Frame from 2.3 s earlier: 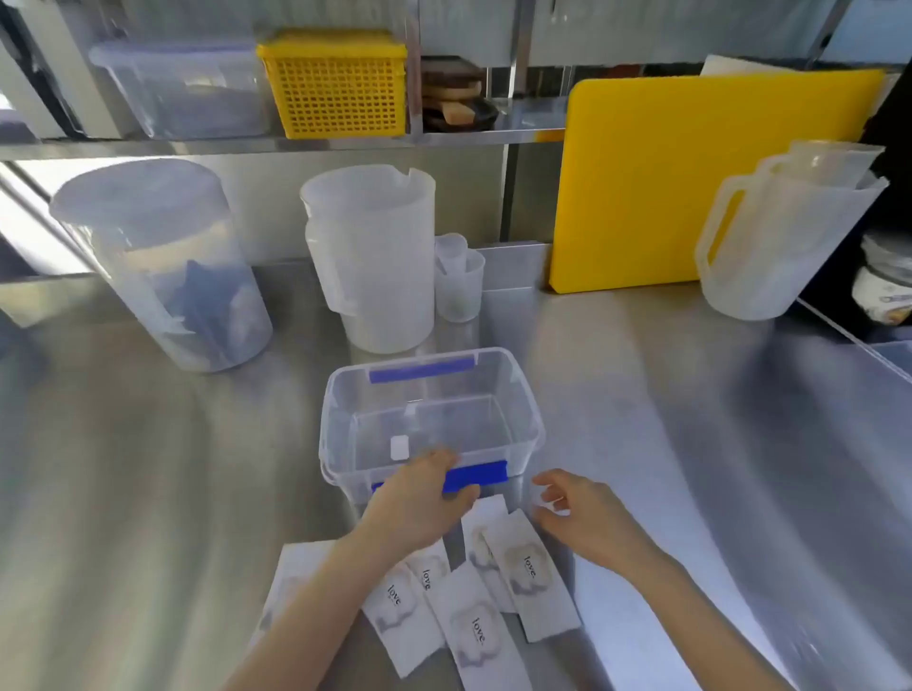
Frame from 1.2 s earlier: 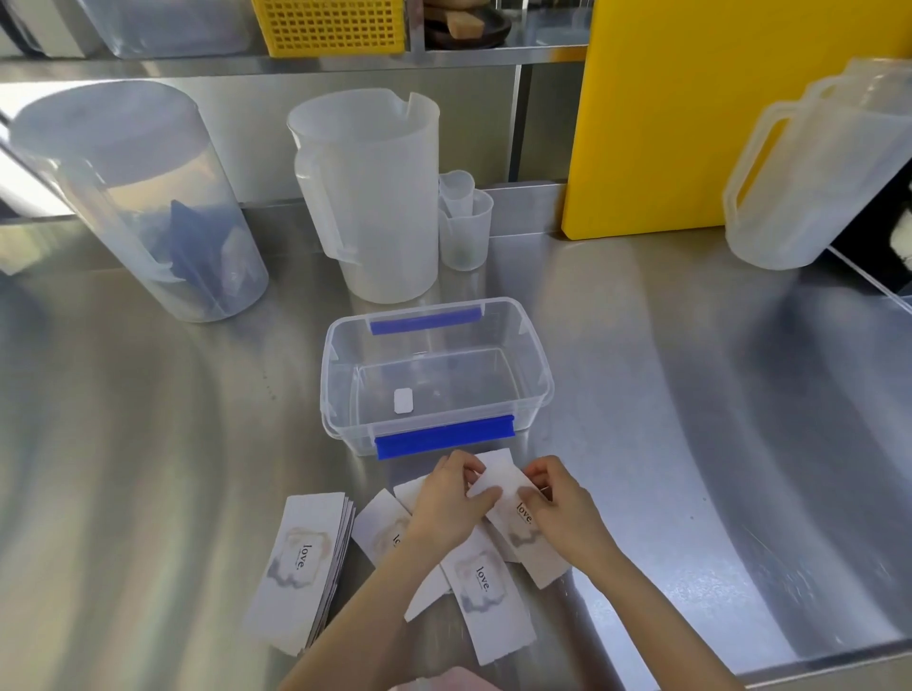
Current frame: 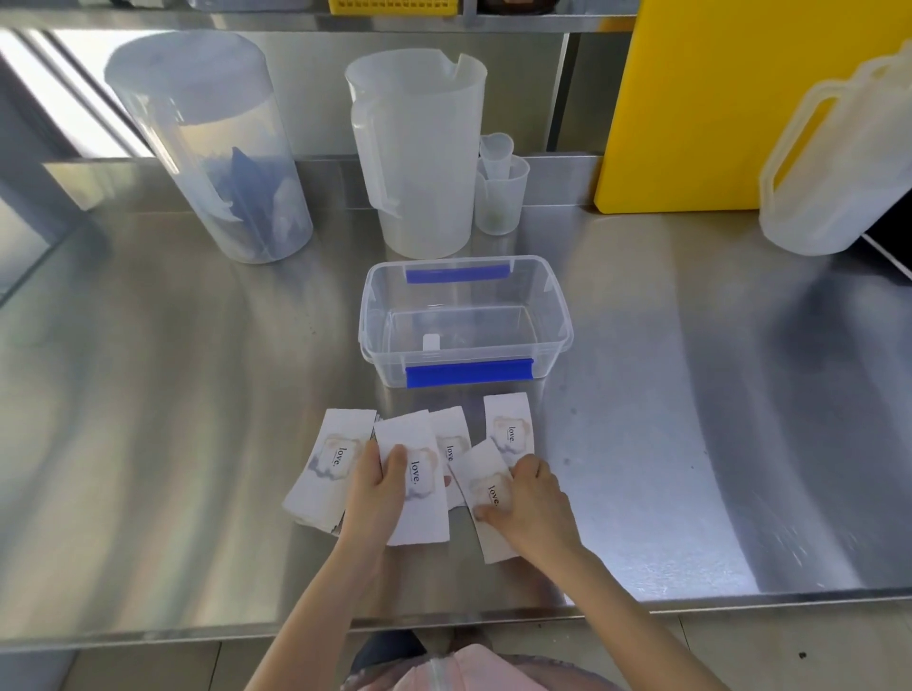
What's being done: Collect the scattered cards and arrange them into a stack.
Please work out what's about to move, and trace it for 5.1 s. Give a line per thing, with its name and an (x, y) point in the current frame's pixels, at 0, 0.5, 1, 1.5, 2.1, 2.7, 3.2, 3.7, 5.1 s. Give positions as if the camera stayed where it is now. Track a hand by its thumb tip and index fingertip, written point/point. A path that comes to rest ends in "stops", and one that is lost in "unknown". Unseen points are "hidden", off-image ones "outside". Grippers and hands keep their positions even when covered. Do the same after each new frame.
white love card: (413, 477) (415, 470) (386, 482) hidden hidden hidden hidden hidden hidden
white love card: (490, 499) (469, 449) (421, 466) (365, 466) (349, 465) hidden hidden hidden hidden
white love card: hidden hidden hidden (423, 463) (419, 431) (369, 458) (342, 456) (351, 454) hidden
white love card: (452, 453) (452, 453) (452, 453) (452, 453) (452, 453) (452, 453) (440, 448) (389, 446) (377, 458)
white love card: (510, 432) (510, 432) (510, 432) (510, 432) (510, 432) (510, 432) (510, 432) (510, 432) (426, 428)
left hand: (395, 442)/(407, 446) (397, 438)/(411, 440) (400, 440)/(404, 440) (347, 443)/(354, 432) (334, 441)/(344, 428) (343, 440)/(349, 425) (315, 436)/(323, 421) (333, 434)/(343, 415) (352, 440)/(355, 420)
right hand: (481, 499)/(511, 469) (467, 439)/(470, 437) (440, 439)/(436, 446) (417, 475)/(448, 438) (400, 441)/(418, 429) (386, 435)/(395, 450) (422, 455)/(457, 423) (384, 429)/(404, 412) (420, 425)/(417, 412)

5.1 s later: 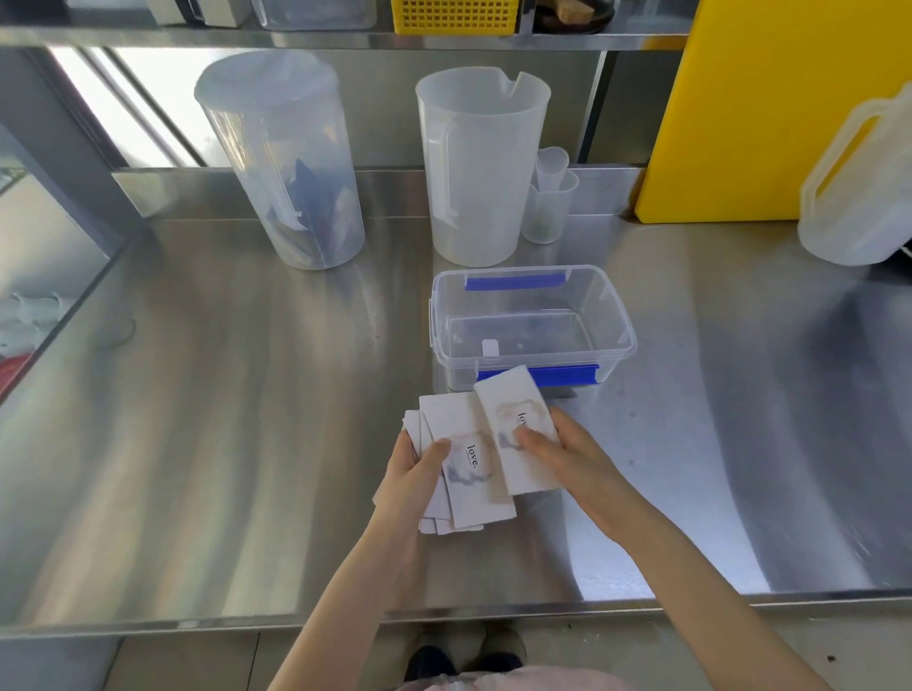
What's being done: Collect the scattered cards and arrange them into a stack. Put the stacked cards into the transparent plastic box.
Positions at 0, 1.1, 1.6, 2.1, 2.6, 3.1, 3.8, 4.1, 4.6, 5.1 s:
stack of white love cards: (424, 464) (424, 464) (424, 464) (424, 464) (424, 464) (424, 464) (424, 464) (420, 464) (435, 467) (442, 472)
white love card: (520, 429) (534, 440) (546, 441) (540, 442) (545, 416) (461, 400) (426, 455) hidden hidden hidden
left hand: (445, 440)/(441, 421) (526, 441)/(513, 420) (522, 447)/(508, 425) (517, 450)/(505, 426) (523, 417)/(511, 392) (444, 378)/(431, 360) (419, 421)/(402, 403) (420, 423)/(404, 442) (449, 432)/(449, 437) (455, 437)/(448, 439)
right hand: (514, 427)/(509, 414) (562, 440)/(540, 402) (561, 432)/(556, 385) (572, 443)/(564, 405) (556, 425)/(565, 389) (484, 422)/(479, 412) (428, 461)/(455, 465) (427, 452)/(436, 457) (450, 469)/(437, 461) (454, 465)/(447, 443)

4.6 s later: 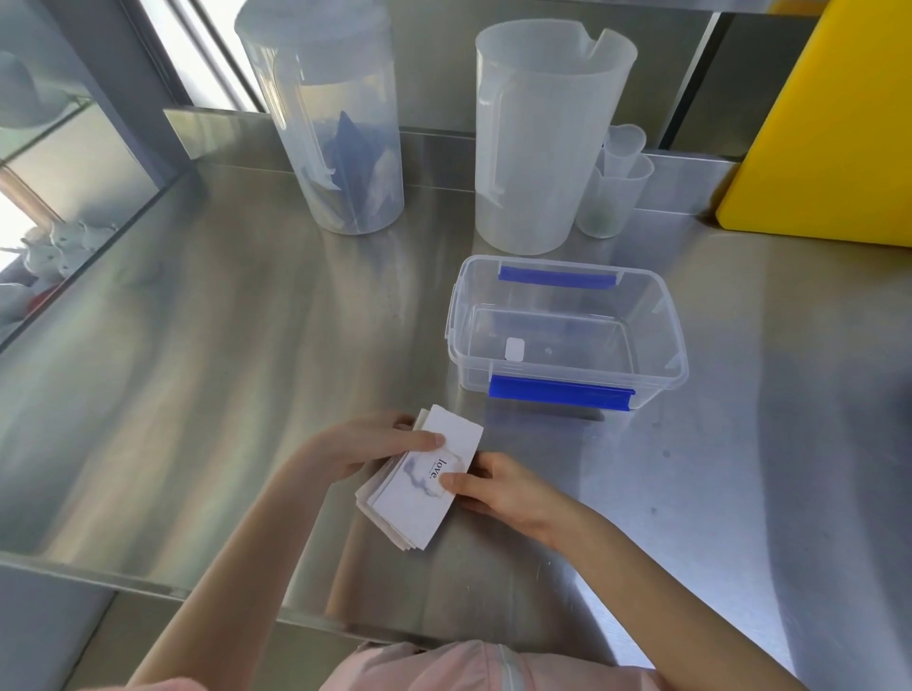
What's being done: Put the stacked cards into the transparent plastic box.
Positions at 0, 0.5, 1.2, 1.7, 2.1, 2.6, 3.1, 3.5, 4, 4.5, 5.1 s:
stack of white love cards: (420, 477) (426, 486) (505, 463) (535, 466) (533, 466) (538, 452) (540, 459) (539, 460) (551, 435) (535, 390) (525, 297)
left hand: (445, 439)/(446, 443) (448, 448)/(445, 445) (514, 508)/(479, 422) (517, 506)/(483, 405) (521, 504)/(479, 401) (520, 492)/(483, 401) (527, 492)/(492, 406) (532, 500)/(494, 414) (530, 471)/(505, 395) (514, 408)/(498, 339) (454, 286)/(461, 285)
right hand: (440, 480)/(429, 468) (442, 479)/(444, 449) (525, 495)/(498, 398) (556, 449)/(568, 392) (575, 439)/(577, 406) (543, 490)/(583, 406) (535, 497)/(576, 411) (536, 507)/(564, 431) (548, 482)/(577, 402) (519, 402)/(509, 320) (515, 284)/(518, 303)

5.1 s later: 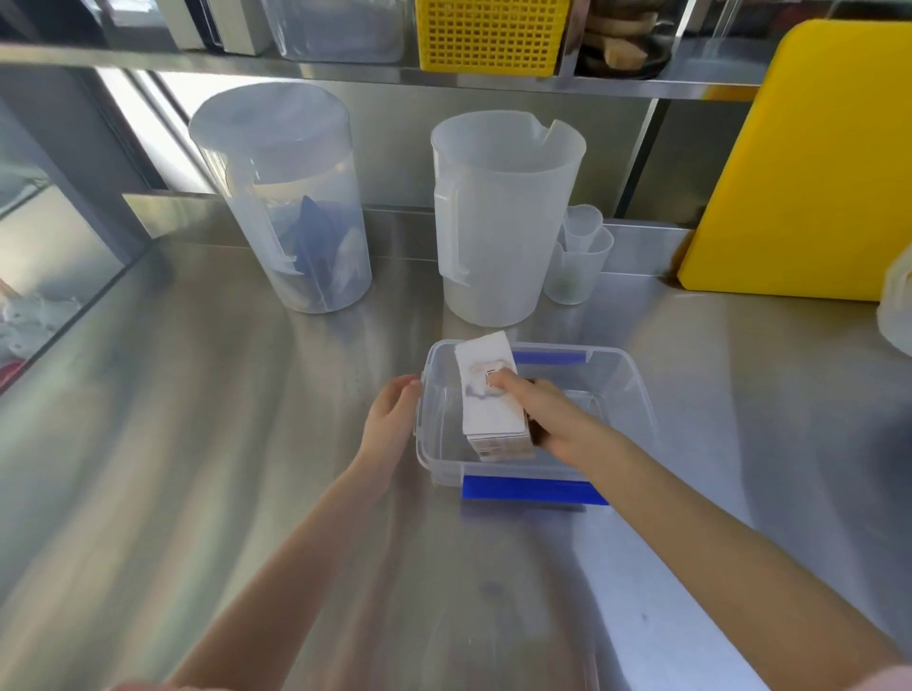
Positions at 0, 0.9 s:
stack of white love cards: (493, 395) (460, 417)
right hand: (483, 378)/(489, 390) (444, 402)/(447, 416)

